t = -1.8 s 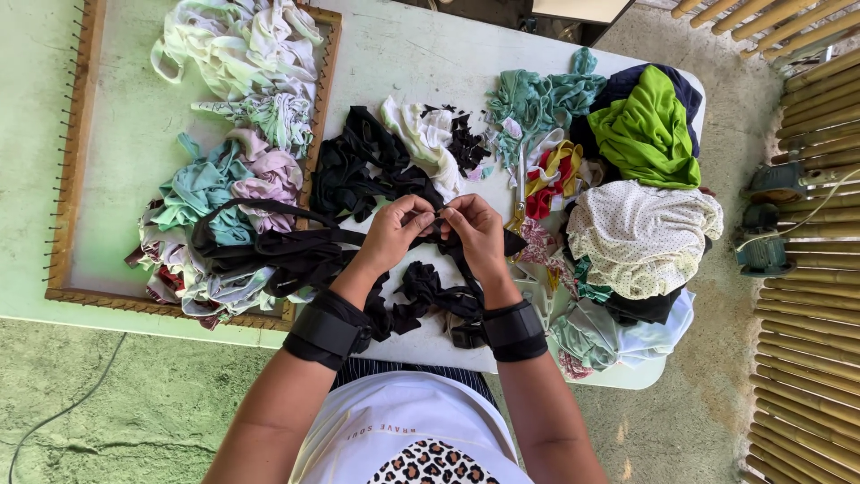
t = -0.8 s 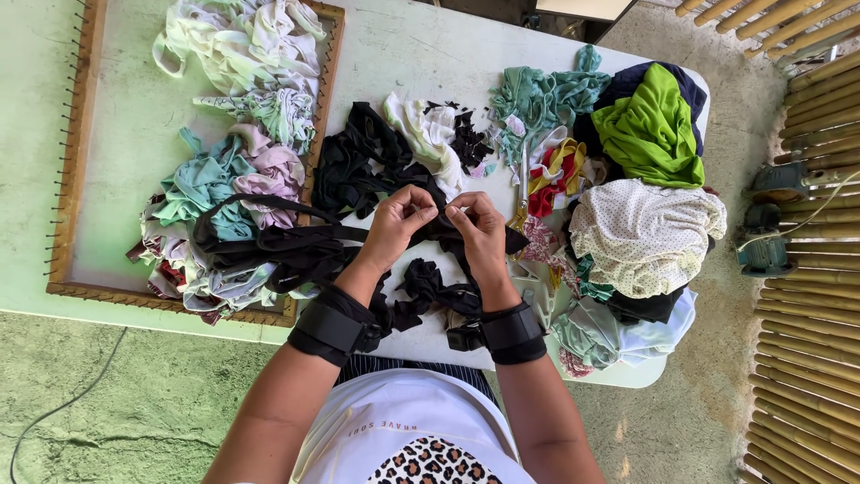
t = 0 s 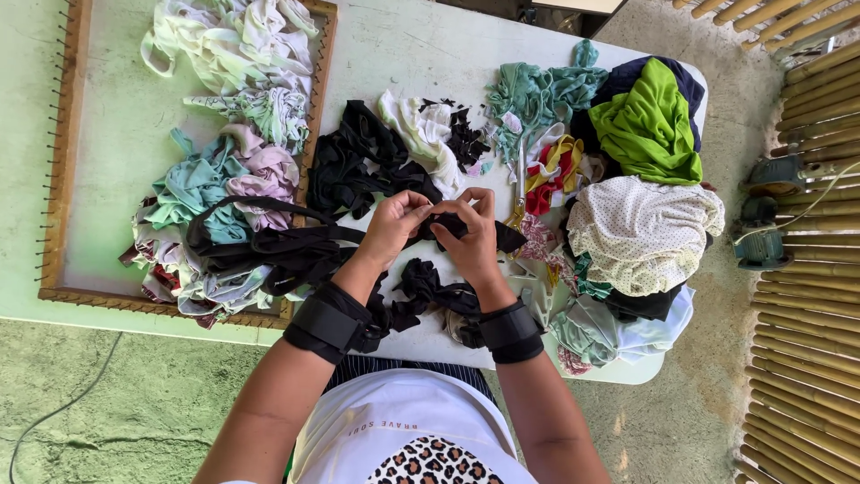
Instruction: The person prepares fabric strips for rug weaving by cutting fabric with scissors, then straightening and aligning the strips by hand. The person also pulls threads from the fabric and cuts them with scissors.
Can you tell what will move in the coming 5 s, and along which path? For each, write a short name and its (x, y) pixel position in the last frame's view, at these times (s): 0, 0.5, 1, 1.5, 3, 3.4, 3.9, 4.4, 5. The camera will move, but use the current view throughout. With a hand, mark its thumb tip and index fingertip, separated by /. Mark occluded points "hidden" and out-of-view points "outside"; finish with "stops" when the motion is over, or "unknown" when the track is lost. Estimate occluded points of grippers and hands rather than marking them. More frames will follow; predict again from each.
left hand: (429, 207)/(430, 207) (421, 210)/(424, 213) (438, 227)/(436, 225) (434, 222)/(438, 224) (441, 222)/(439, 215) (435, 217)/(440, 221) (435, 220)/(439, 226) (431, 210)/(432, 214) (432, 254)/(418, 255)
right hand: (433, 228)/(436, 210) (429, 240)/(431, 233) (445, 223)/(446, 219) (441, 227)/(440, 217) (445, 222)/(450, 219) (447, 221)/(448, 215) (444, 225)/(444, 220) (448, 231)/(449, 225) (430, 252)/(433, 264)

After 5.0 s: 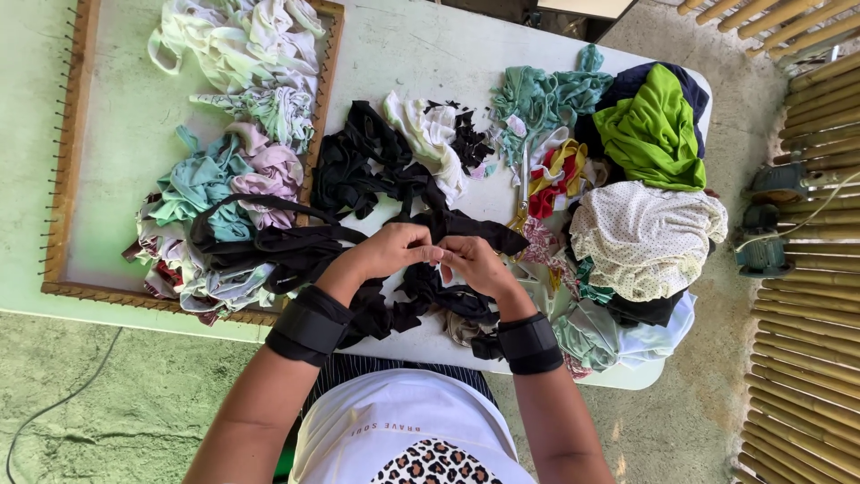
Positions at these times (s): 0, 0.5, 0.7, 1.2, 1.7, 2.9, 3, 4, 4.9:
gold-handled scissors: (523, 199) (523, 199) (523, 199) (523, 199) (523, 199) (525, 200) (526, 199) (472, 204) (502, 192)
left hand: (438, 255)/(424, 256) (430, 241)/(436, 240) (428, 247)/(448, 238) (445, 244)/(436, 258) (415, 222)/(412, 226) (427, 188)/(427, 185) (427, 187)/(427, 183) (456, 178)/(455, 176) (446, 183)/(446, 178)
right hand: (436, 254)/(439, 265) (443, 244)/(439, 255) (439, 250)/(447, 259) (452, 250)/(468, 261) (469, 242)/(469, 220) (505, 243)/(525, 217) (510, 240)/(527, 212) (469, 257)/(476, 216) (488, 225)/(495, 201)

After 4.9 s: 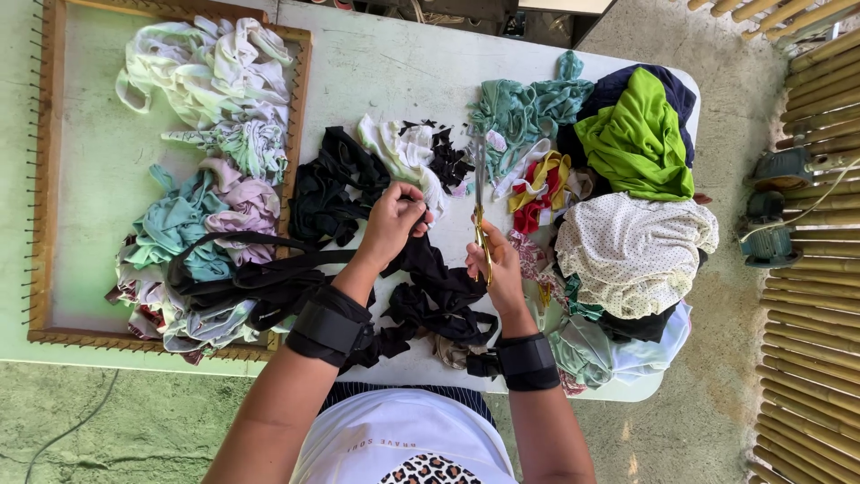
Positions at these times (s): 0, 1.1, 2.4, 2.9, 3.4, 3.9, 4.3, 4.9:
black fabric strip: (421, 253) (414, 258) (423, 250) (410, 246) (394, 253) (402, 257) (381, 260) (369, 251)
gold-handled scissors: (478, 214) (441, 243) (491, 221) (503, 212) (491, 227) stops
left hand: (422, 206)/(422, 199) (413, 208)/(412, 203) (419, 208)/(416, 204) (386, 236)/(396, 214) (356, 234)/(353, 199) (137, 215)/(128, 210) (317, 249)/(316, 230) (268, 233)/(261, 220)
right hand: (468, 247)/(475, 219) (440, 286)/(449, 244) (472, 257)/(495, 229) (494, 259)/(510, 219) (415, 275)/(400, 247) (489, 263)/(485, 267) (398, 276)/(391, 225) (430, 272)/(442, 280)

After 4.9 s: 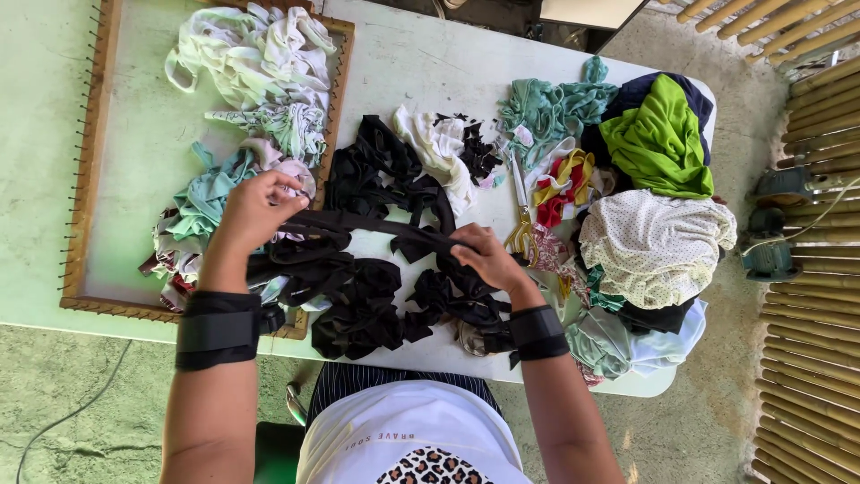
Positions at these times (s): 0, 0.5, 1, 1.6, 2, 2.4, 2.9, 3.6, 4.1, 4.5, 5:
black fabric strip: (396, 230) (416, 241) (454, 250) (434, 240) (437, 236) (420, 238) (414, 246) (473, 239) (451, 241) (430, 239) (445, 232)
left hand: (304, 202)/(297, 191) (270, 212)/(255, 193) (445, 239)/(444, 241) (398, 249)/(392, 248) (452, 256)/(451, 211) (376, 215)/(378, 229) (379, 227)/(376, 227) (450, 247)/(445, 245) (453, 245)/(444, 236) (437, 229)/(419, 236) (450, 247)/(445, 231)
right hand: (452, 255)/(462, 265) (478, 245)/(479, 265) (478, 261)/(462, 247) (469, 229)/(468, 223) (449, 231)/(443, 213) (441, 234)/(442, 222) (447, 241)/(449, 237) (505, 242)/(511, 236) (453, 267)/(447, 215) (439, 241)/(436, 233) (474, 217)/(471, 221)

